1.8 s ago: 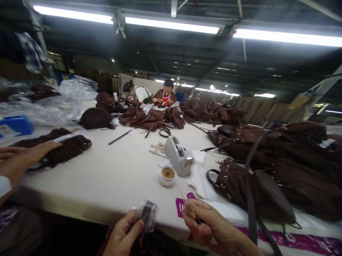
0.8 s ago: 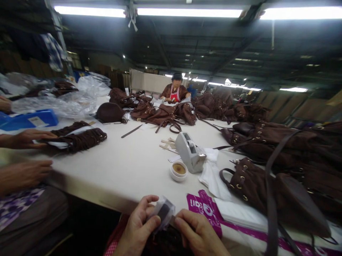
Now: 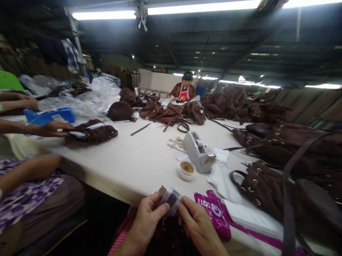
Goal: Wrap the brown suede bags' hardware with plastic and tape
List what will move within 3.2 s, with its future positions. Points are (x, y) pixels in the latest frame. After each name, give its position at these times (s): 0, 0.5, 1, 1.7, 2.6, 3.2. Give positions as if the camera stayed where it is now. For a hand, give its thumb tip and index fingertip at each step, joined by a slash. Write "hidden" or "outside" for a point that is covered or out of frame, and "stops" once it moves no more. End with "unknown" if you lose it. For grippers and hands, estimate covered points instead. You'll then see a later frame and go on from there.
plastic-wrapped strap buckle: (172, 201) (170, 193) (176, 195) (175, 201) stops
brown suede bag: (168, 237) (169, 240) (175, 235) (178, 231) (179, 227) (173, 223)
narrow white wrapping strip: (170, 196) (176, 197) (186, 215) (182, 201) (179, 199) (178, 203)
left hand: (174, 205)/(173, 200) (173, 199)/(173, 193) (177, 202)/(176, 201) (185, 205)/(187, 204) (176, 197)/(181, 205) (179, 200)/(184, 205)
right hand: (176, 202)/(179, 217) (179, 202)/(175, 196) (192, 223)/(184, 222) (181, 194)/(178, 198) (182, 192)/(178, 200) (181, 206)/(177, 209)

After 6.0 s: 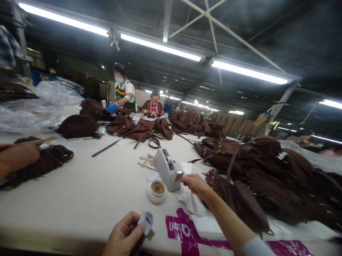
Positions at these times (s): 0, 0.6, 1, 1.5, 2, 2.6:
piece of clear tape: (180, 176) (152, 228) (149, 225) (146, 220) (146, 219) (149, 225)
left hand: (147, 220)/(143, 227) (151, 222)/(145, 227) (150, 221)/(146, 227) (148, 221)/(146, 225) (144, 223)/(144, 223) (151, 226)/(148, 224)
right hand: (179, 177)/(181, 181) (153, 231)/(158, 243) (151, 225)/(156, 239) (156, 237)/(156, 230) (144, 223)/(153, 219) (151, 239)/(148, 237)

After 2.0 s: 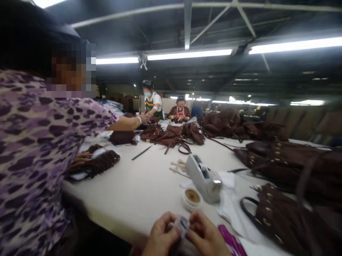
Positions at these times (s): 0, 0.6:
plastic-wrapped strap buckle: (182, 225) (185, 232)
narrow white wrapping strip: (181, 226) (183, 233)
piece of clear tape: (183, 226) (186, 233)
left hand: (181, 229)/(180, 230) (188, 234)/(185, 232)
right hand: (181, 230)/(190, 228) (189, 249)/(187, 246)

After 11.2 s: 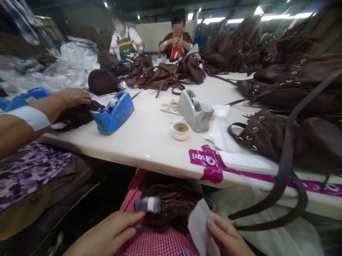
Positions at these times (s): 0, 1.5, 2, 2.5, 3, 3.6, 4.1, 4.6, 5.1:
plastic-wrapped strap buckle: (149, 205) (137, 172) stops
brown suede bag: (170, 204) (170, 192) (167, 190) stops
narrow white wrapping strip: (151, 204) (134, 169) stops
translucent white wrapping sheet: hidden (177, 218) (159, 216) (159, 212) (159, 210) (156, 210) (167, 213) (165, 205) (159, 205)
left hand: (134, 230)/(145, 217) (162, 200)/(163, 197) (156, 203)/(158, 200) (153, 203)/(161, 200) (155, 200)/(155, 199) (155, 197)/(157, 193) (157, 190)/(159, 188) (155, 192)/(157, 193) (155, 198)/(155, 194)

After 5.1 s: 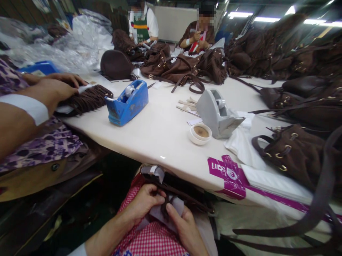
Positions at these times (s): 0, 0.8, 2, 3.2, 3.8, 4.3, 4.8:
translucent white wrapping sheet: (168, 210) (172, 208) (168, 212) (169, 217) (169, 214) (168, 212) (166, 210)
left hand: (165, 202)/(164, 197) (175, 203)/(173, 209) (173, 206)/(171, 209) unknown
right hand: (168, 207)/(162, 202) (173, 204)/(168, 198) (173, 200)/(171, 207) (171, 198)/(170, 201) (170, 209)/(172, 206) (168, 209)/(169, 208) (172, 197)/(170, 205)

